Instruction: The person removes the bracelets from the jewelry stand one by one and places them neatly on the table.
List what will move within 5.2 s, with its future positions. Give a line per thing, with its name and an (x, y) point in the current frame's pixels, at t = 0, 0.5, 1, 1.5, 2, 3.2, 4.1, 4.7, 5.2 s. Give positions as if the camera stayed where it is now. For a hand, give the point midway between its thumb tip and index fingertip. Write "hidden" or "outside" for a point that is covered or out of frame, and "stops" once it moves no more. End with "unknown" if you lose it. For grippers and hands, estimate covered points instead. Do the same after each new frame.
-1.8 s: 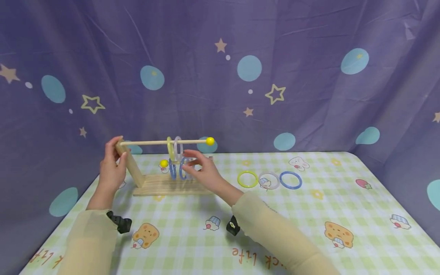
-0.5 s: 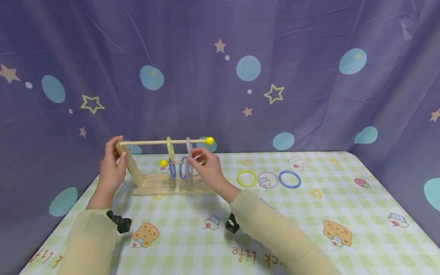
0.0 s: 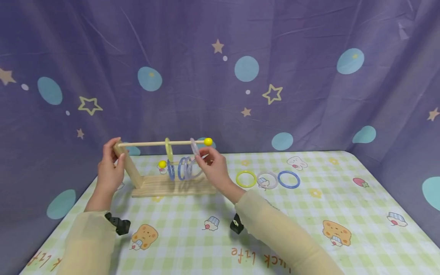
pale lavender translucent bracelet: (195, 149) (201, 148) (202, 147) (210, 141) (223, 140) (285, 147) (313, 165) (317, 175) (314, 177)
right hand: (191, 155) (200, 152) (204, 151) (213, 146) (226, 143) (291, 143) (314, 157) (316, 165) (311, 169)

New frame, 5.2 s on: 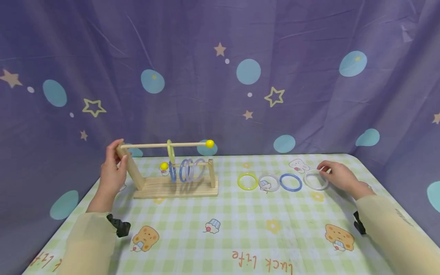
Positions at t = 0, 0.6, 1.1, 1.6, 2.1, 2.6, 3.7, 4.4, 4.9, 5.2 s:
right hand: (314, 171) (310, 176) (309, 176) (303, 170) (271, 168) (243, 167) (189, 165) (173, 163) (166, 162) (166, 162)

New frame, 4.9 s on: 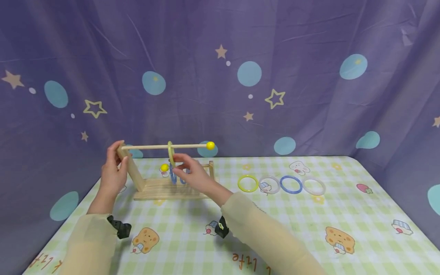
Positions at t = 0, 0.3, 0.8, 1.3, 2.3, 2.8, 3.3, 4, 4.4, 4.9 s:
yellow bracelet: (171, 154) (173, 154) (183, 154) (193, 152) (205, 151) (207, 150) (220, 143) (240, 142) (248, 151) (256, 167)
right hand: (167, 163) (167, 163) (176, 160) (188, 158) (203, 156) (208, 153) (220, 147) (243, 143) (251, 150) (258, 162)

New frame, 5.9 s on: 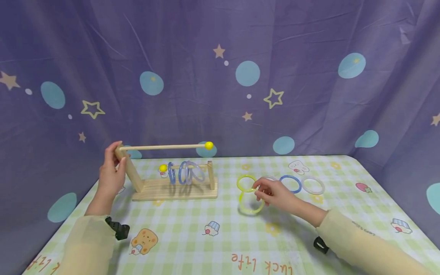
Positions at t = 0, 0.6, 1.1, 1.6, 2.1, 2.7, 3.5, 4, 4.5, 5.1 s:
yellow bracelet: (251, 201) (251, 207) (252, 210) (252, 204) stops
right hand: (248, 192) (248, 197) (249, 201) (251, 196) (249, 194) (249, 191) (236, 189) (215, 190) (192, 187) (173, 185)

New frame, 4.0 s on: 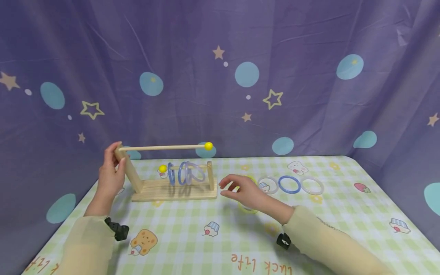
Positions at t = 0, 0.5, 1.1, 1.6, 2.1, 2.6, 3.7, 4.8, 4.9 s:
blue bracelet: (171, 173) (171, 173) (171, 173) (171, 173) (170, 173) (166, 175) (159, 176) (196, 185) (202, 185)
right hand: (215, 190) (192, 187) (173, 185) (167, 185) (161, 184) (158, 182) (157, 178) (198, 182) (204, 182)

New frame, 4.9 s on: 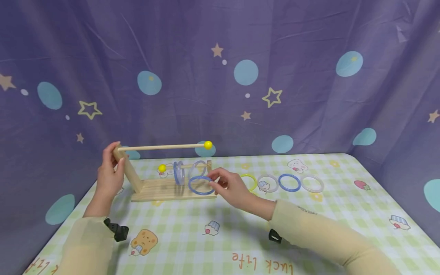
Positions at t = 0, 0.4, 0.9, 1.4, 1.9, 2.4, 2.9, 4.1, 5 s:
blue bracelet: (202, 185) (227, 186) (255, 187) (272, 193) (279, 200) (279, 206) (278, 205) (273, 202) (273, 203)
right hand: (204, 181) (227, 181) (254, 181) (269, 185) (275, 190) (273, 196) (273, 196) (269, 193) (256, 188)

